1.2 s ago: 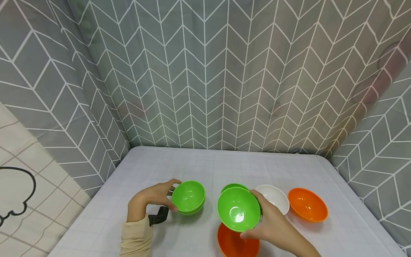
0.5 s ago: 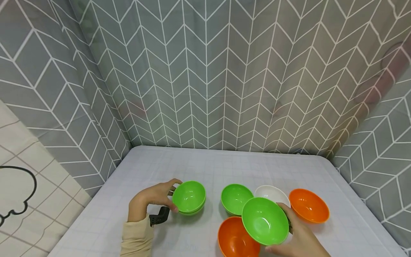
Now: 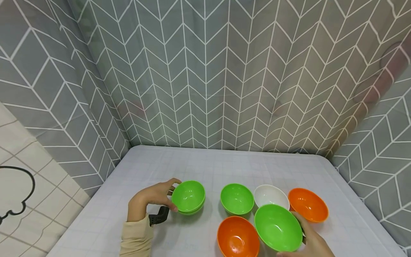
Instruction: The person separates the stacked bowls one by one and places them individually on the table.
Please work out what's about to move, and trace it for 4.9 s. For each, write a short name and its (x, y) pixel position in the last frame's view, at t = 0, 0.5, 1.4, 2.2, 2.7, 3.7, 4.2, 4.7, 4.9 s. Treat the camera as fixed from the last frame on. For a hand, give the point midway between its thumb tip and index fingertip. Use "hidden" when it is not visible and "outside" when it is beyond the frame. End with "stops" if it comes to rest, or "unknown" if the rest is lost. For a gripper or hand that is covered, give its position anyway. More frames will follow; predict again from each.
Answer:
green plastic bowl: (278, 228) (283, 234) hidden hidden (282, 247) stops
right hand: (285, 234) (294, 242) unknown

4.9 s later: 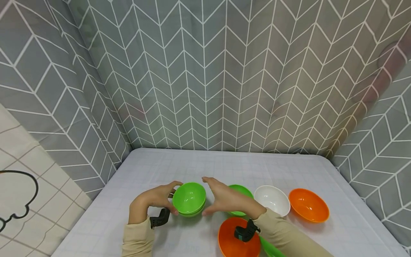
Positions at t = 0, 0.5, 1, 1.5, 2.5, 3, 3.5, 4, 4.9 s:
green plastic bowl: (189, 198) (189, 198) (188, 198) (189, 198) (189, 196) (196, 193) (209, 195) (233, 200) hidden
right hand: (200, 197) (191, 198) (191, 202) (191, 202) (192, 200) (200, 196) (214, 198) (237, 204) unknown

